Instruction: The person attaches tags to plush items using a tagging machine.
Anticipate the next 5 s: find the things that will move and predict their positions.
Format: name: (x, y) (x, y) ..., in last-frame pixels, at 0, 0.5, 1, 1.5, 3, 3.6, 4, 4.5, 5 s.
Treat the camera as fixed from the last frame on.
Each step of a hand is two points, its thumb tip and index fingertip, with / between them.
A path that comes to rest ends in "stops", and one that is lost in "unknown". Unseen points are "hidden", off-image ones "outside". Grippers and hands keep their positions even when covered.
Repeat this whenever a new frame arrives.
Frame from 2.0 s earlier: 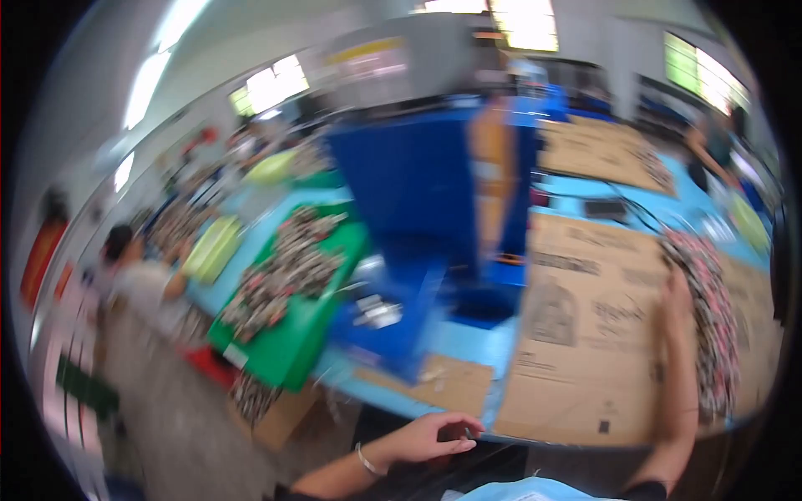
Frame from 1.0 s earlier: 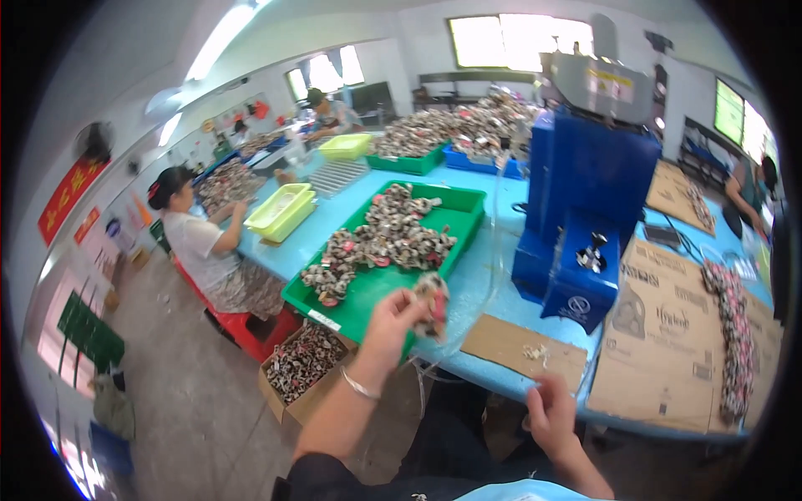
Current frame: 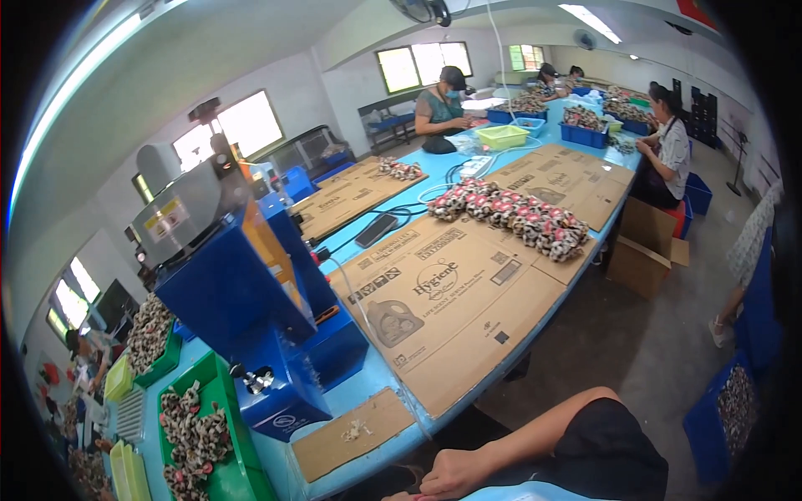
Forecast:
spotted plush toy with pink tag: (414, 464) (440, 458) (475, 344) (480, 349) (542, 349) (543, 349) (504, 326) (488, 315) (496, 316)
left hand: (432, 471)/(435, 448) (441, 449)/(450, 435) (471, 341)/(478, 330) (478, 349)/(482, 342) (533, 358)/(540, 354) (545, 362)/(543, 356) (500, 327)/(508, 322) (486, 323)/(493, 317) (501, 335)/(505, 323)
right hand: (429, 499)/(439, 490) (435, 443)/(444, 441) (519, 371)/(527, 356) (515, 361)/(521, 352) (541, 375)/(549, 370) (555, 379)/(564, 372) (526, 329)/(524, 335) (509, 330)/(512, 327) (512, 339)/(523, 330)

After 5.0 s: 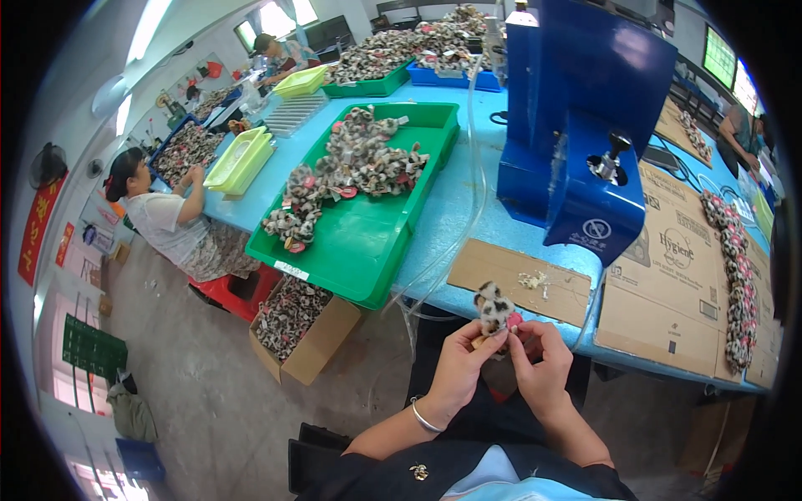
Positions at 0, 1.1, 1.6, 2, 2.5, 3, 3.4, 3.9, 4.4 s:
spotted plush toy with pink tag: (496, 316) (569, 353) (569, 355) (569, 359) (559, 354) (565, 357) stops
left hand: (502, 335)/(506, 323) (571, 372)/(577, 366) (567, 380)/(572, 371) (563, 384)/(568, 373) (558, 365)/(564, 356) (566, 374)/(570, 368) (570, 378)/(572, 374) stops
right hand: (513, 339)/(524, 330) (573, 382)/(578, 378) (579, 382)/(580, 379) (587, 383)/(584, 384) (579, 388)/(587, 378) (571, 391)/(579, 386) stops

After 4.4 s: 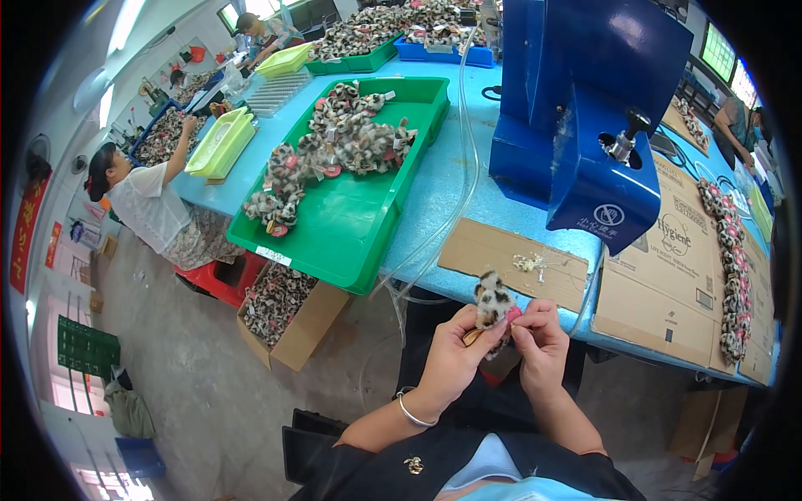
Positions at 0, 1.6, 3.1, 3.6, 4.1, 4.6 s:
spotted plush toy with pink tag: (495, 309) (495, 322) (532, 296) (537, 282) (542, 279) (544, 278)
left hand: (502, 326)/(506, 322) (495, 342)/(488, 315) (525, 279)/(533, 277) (530, 262)/(535, 261) (534, 257)/(538, 252) (535, 256)/(538, 250)
right hand: (512, 332)/(517, 326) (507, 334)/(513, 341) (529, 312)/(543, 289) (540, 299)/(551, 276) (546, 292)/(559, 269) (547, 290)/(559, 267)

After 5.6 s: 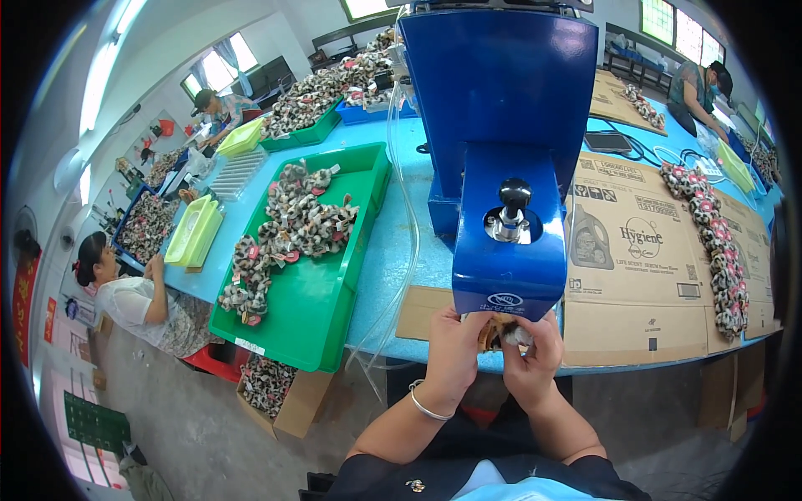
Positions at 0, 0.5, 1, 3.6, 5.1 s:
spotted plush toy with pink tag: hidden hidden hidden (398, 344) (487, 426)
left hand: (490, 305)/(494, 303) (468, 315)/(476, 310) (497, 340)/(502, 326) (388, 327)/(382, 336) (503, 424)/(500, 414)
right hand: (506, 336)/(516, 315) (498, 340)/(501, 320) (513, 359)/(528, 338) (478, 362)/(476, 348) (505, 414)/(495, 409)

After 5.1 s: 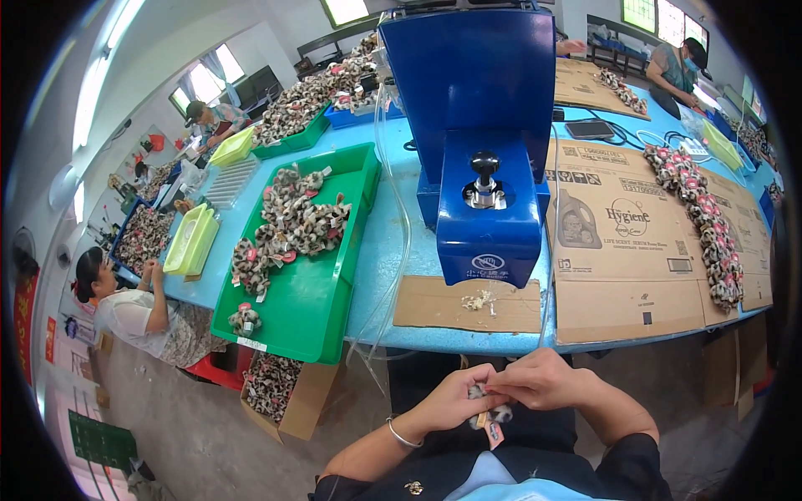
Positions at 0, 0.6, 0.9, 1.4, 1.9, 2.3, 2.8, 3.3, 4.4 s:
spotted plush toy with pink tag: (489, 406) (477, 352) (477, 327) (475, 320) (478, 314) (477, 313) (487, 314) (489, 313) (501, 321)
left hand: (504, 403)/(500, 394) (479, 346)/(482, 342) (477, 319)/(478, 313) (472, 304)/(468, 298) (473, 299)/(468, 289) (474, 298)/(468, 286) (480, 299)/(477, 290) (483, 286)/(485, 280) (497, 319)/(491, 302)
right hand: (505, 392)/(495, 387) (494, 341)/(501, 318) (494, 341)/(494, 325) (494, 321)/(494, 303) (495, 316)/(498, 299) (494, 316)/(497, 299) (501, 318)/(507, 301) (501, 311)/(506, 294) (515, 323)/(522, 307)

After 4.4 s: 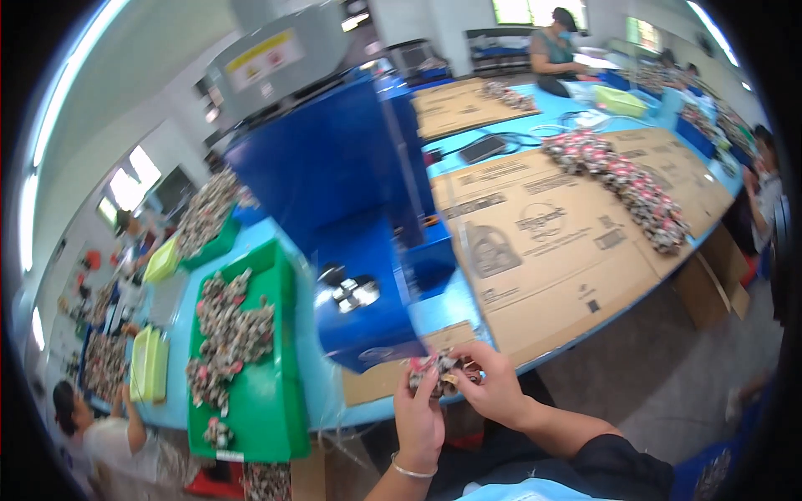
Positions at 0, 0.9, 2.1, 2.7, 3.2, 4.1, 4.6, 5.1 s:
spotted plush toy with pink tag: (442, 373) (590, 169) hidden hidden hidden hidden hidden hidden
spotted plush toy with pink tag: (218, 433) (218, 433) (218, 433) (228, 419) (295, 417) (450, 441) (446, 468) (445, 464)
left hand: (437, 373)/(428, 359) (384, 401)/(391, 384) (344, 430)/(337, 421) (242, 421)/(222, 421) (300, 426)/(279, 418) (462, 428)/(455, 397) (462, 462)/(453, 433) (461, 461)/(453, 432)
right hand: (457, 371)/(458, 354) (596, 167)/(597, 162) (592, 182)/(593, 168) (516, 338)/(514, 317) (443, 395)/(437, 383) (451, 446)/(450, 439) (444, 460)/(451, 454) (445, 458)/(449, 452)

